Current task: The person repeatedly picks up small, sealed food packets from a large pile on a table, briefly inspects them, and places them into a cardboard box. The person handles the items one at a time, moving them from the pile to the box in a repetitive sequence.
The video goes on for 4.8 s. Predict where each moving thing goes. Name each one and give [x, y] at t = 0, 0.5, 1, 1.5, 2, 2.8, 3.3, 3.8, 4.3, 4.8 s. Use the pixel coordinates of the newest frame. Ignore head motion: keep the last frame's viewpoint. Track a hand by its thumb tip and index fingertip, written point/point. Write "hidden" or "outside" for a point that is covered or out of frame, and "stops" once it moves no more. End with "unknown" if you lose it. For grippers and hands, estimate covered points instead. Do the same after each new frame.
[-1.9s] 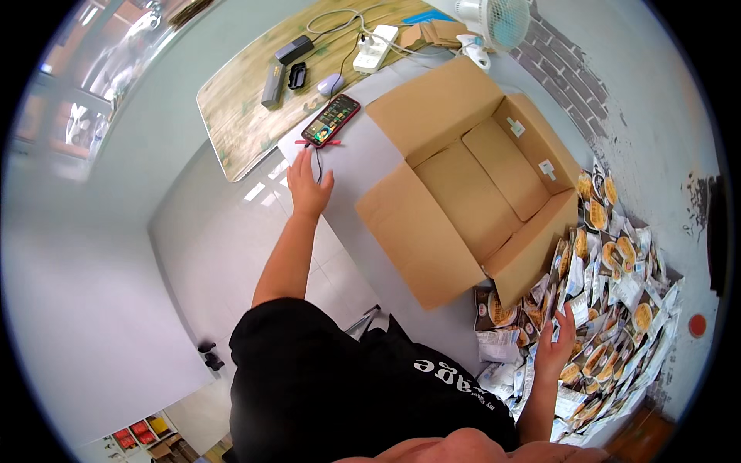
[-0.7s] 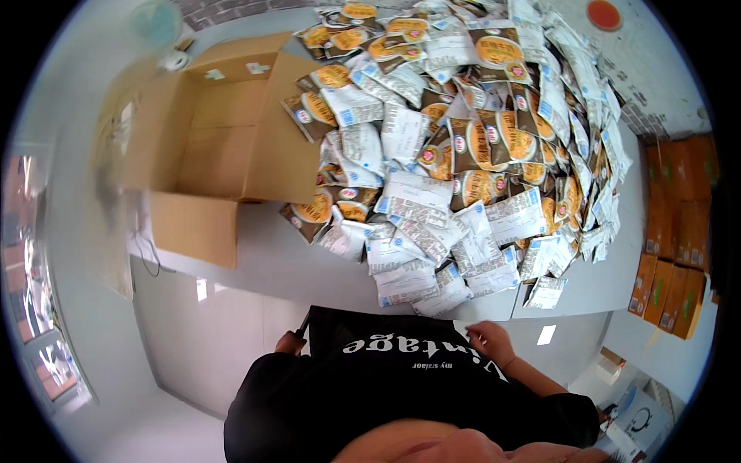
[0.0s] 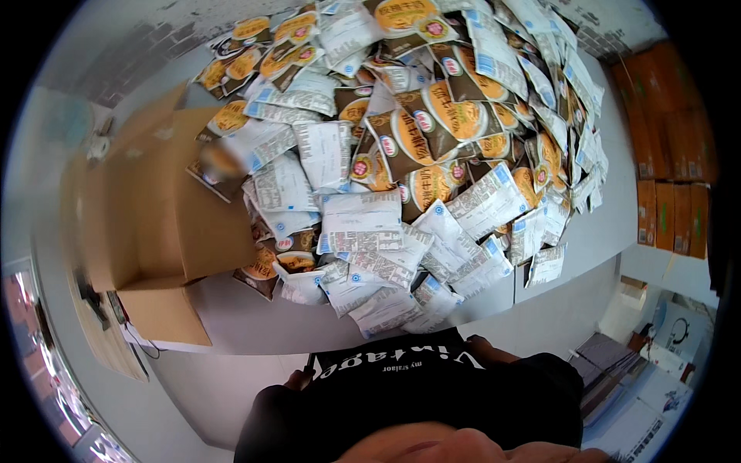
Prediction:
brown and orange walnut milk packet: [258, 269] [258, 269] [258, 269] [258, 269] [258, 269] [266, 260] [251, 271] [277, 271] [367, 256] [381, 277]
milk packet with white printed back: [383, 313] [383, 313] [383, 313] [383, 313] [383, 313] [369, 307] [351, 272] [349, 326] [366, 334] [366, 334]
milk packet with white printed back: [432, 306] [432, 306] [432, 306] [432, 306] [432, 306] [420, 299] [404, 273] [405, 294] stops
left hand: [314, 372]/[310, 379] [302, 350]/[293, 354] [321, 340]/[307, 336] [301, 342]/[292, 347] [330, 343]/[326, 337] [280, 277]/[254, 251] [242, 284]/[235, 273] [237, 295]/[236, 258] [370, 289]/[388, 282] [367, 267]/[364, 239]
right hand: [461, 345]/[467, 342] [455, 341]/[462, 341] [454, 342]/[460, 339] [456, 335]/[462, 333] [456, 329]/[462, 319] [381, 308]/[367, 286] [368, 262]/[348, 245] [361, 311]/[362, 281] [375, 253]/[369, 235] [381, 274]/[375, 257]

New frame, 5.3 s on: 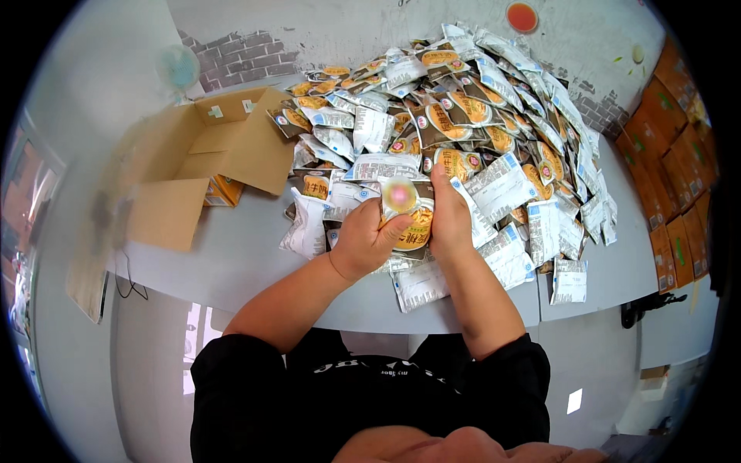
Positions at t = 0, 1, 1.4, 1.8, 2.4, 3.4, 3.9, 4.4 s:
brown and orange walnut milk packet: [408, 215] [390, 213] [392, 202] [387, 207] [381, 215] [370, 188] [370, 205] [352, 245]
left hand: [406, 219]/[400, 207] [376, 206]/[387, 193] [371, 201]/[371, 185] [372, 189]/[382, 180] [354, 173]/[370, 174] [322, 160]/[329, 155] [367, 163]/[358, 167] [337, 219]/[331, 208]
right hand: [443, 166]/[411, 175] [417, 181]/[397, 183] [380, 216]/[384, 193] [378, 218]/[378, 195] [372, 223]/[372, 201] [389, 207]/[386, 201] [391, 209]/[389, 200] [383, 220]/[370, 216]

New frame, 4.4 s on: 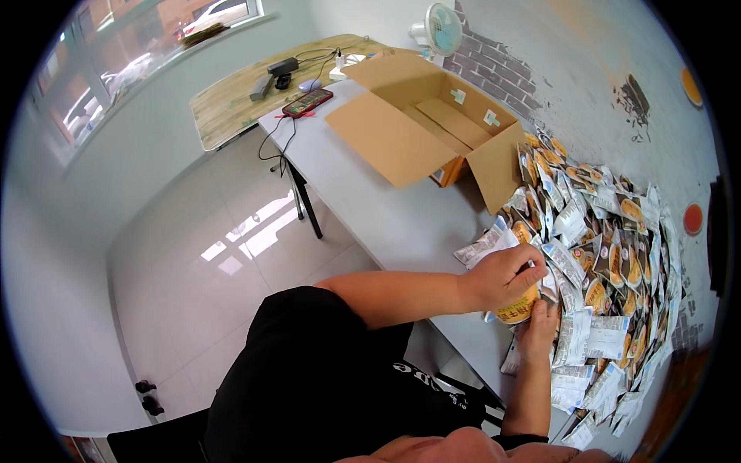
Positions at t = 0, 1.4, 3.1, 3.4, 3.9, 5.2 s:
brown and orange walnut milk packet: [519, 299] [459, 316] [461, 314] [460, 310] [456, 302] [560, 295]
left hand: [539, 278]/[538, 266] [323, 106]/[304, 93] [286, 110]/[292, 99] [281, 109]/[286, 96] [284, 108]/[286, 95] [558, 257]/[551, 272]
right hand: [546, 299]/[536, 287] [474, 316]/[478, 312] [475, 312]/[479, 310] [475, 309]/[477, 308] [472, 303]/[475, 301] [564, 301]/[564, 299]

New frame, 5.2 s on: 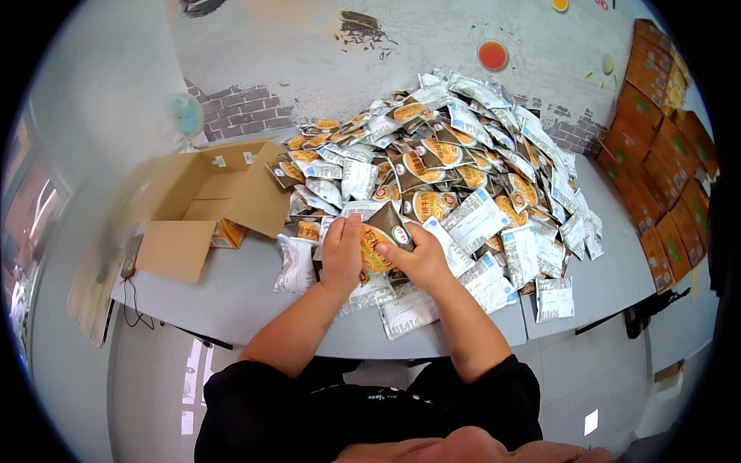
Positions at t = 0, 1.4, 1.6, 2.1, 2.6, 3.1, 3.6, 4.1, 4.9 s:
brown and orange walnut milk packet: [380, 241] [374, 262] [377, 268] [362, 245] [353, 253] [352, 275] [361, 262] [374, 275] [364, 270]
left hand: [350, 216]/[359, 231] [356, 240]/[358, 232] [362, 249]/[364, 239] [331, 231]/[337, 216] [328, 214]/[347, 214] [353, 235]/[347, 244] [333, 232]/[342, 231] [362, 256]/[354, 261] [346, 250]/[343, 254]
right hand: [379, 244]/[387, 240] [380, 239]/[381, 235] [396, 226]/[380, 235] [356, 264]/[358, 254] [349, 275]/[373, 280] [349, 292]/[370, 286] [367, 251]/[374, 251] [386, 233]/[385, 253] [380, 232]/[380, 251]

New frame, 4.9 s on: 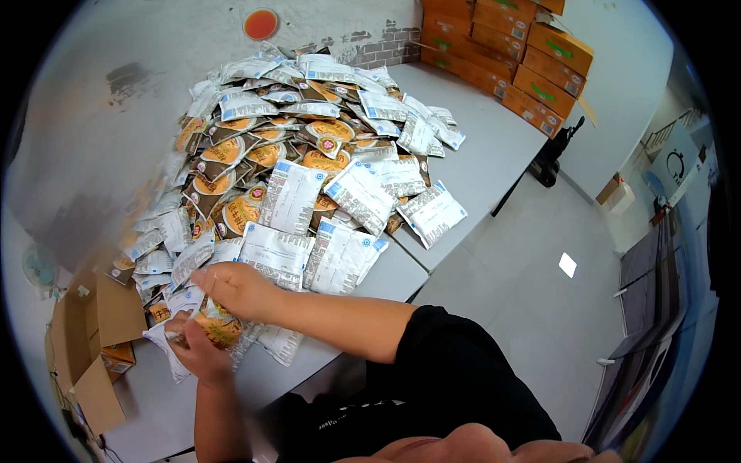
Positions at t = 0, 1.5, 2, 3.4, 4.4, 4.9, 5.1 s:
left hand: [184, 318]/[187, 321] [220, 327]/[197, 301] [213, 332]/[191, 303] [194, 294]/[190, 286] [187, 314]/[184, 294] [183, 308]/[194, 296] [182, 302]/[198, 301]
right hand: [197, 281]/[215, 295] [204, 258]/[197, 278] [200, 270]/[199, 282] [211, 274]/[220, 285] [201, 290]/[213, 303] [203, 314]/[213, 304] [206, 313]/[203, 294]

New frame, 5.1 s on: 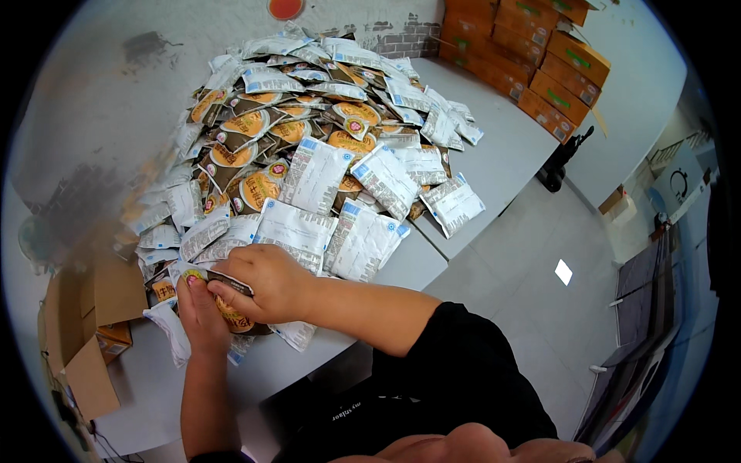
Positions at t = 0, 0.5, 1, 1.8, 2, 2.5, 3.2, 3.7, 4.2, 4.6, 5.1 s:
brown and orange walnut milk packet: [227, 302] [214, 291] [204, 298] [201, 300] [213, 306] [229, 314] [219, 300] [192, 294] [202, 295] [231, 268] [239, 291]
left hand: [191, 279]/[207, 279] [173, 271]/[189, 262] [154, 287]/[175, 273] [164, 293]/[169, 271] [222, 295]/[196, 284] [205, 308]/[200, 307] [191, 292]/[186, 285] [154, 285]/[170, 274] [161, 269]/[193, 255] [211, 291]/[224, 265] [259, 311]/[255, 289]
right hand: [220, 291]/[218, 270] [224, 286]/[221, 225] [222, 327]/[230, 309] [225, 328]/[242, 307] [232, 333]/[241, 308] [214, 286]/[223, 288] [211, 265]/[228, 282] [209, 310]/[227, 300] [217, 324]/[236, 312] [240, 218]/[235, 242] [231, 228]/[222, 248]

